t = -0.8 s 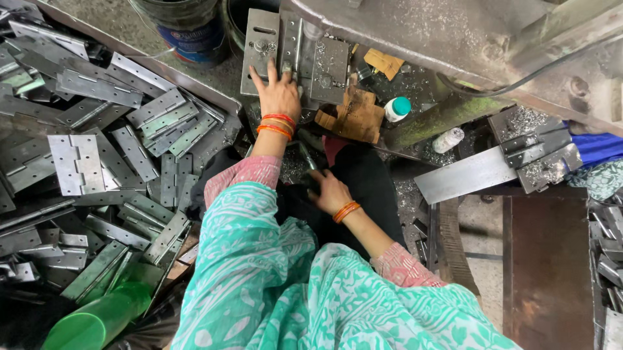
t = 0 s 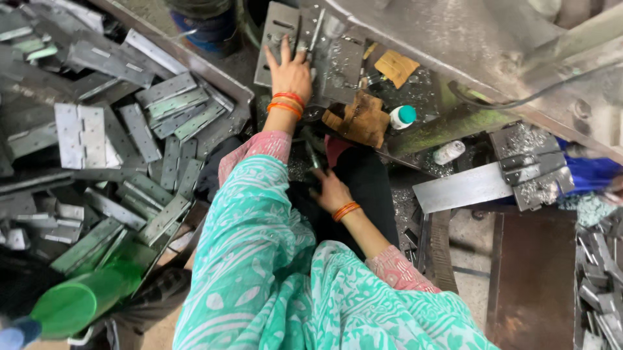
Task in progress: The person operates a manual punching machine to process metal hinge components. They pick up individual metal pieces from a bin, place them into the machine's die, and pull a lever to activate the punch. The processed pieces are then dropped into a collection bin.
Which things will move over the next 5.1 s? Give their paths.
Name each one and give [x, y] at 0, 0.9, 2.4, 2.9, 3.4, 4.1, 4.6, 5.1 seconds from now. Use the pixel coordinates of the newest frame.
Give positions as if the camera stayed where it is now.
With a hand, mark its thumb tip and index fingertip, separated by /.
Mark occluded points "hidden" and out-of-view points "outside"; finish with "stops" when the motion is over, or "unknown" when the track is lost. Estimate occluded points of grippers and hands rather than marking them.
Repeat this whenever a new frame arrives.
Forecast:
metal machine lever with black grip: [315, 173] [308, 179] [314, 165] [313, 168] [315, 166] [312, 160] [309, 177] [306, 186]
steel hinge: [188, 169] [160, 174] [303, 86] [304, 68] [305, 66] [303, 54] stops
left hand: [312, 69]/[307, 60] [178, 181]/[155, 172] [296, 118]/[297, 100] [295, 107]/[304, 80] [298, 88]/[294, 86] [298, 85]/[294, 82] [296, 83]/[294, 79] [298, 81]/[297, 76]
right hand: [312, 191]/[314, 168] [303, 186]/[302, 169] [311, 177]/[312, 156] [312, 184]/[311, 162] [313, 181]/[315, 160] [311, 175]/[314, 155] [306, 188]/[305, 168] [303, 197]/[299, 178]

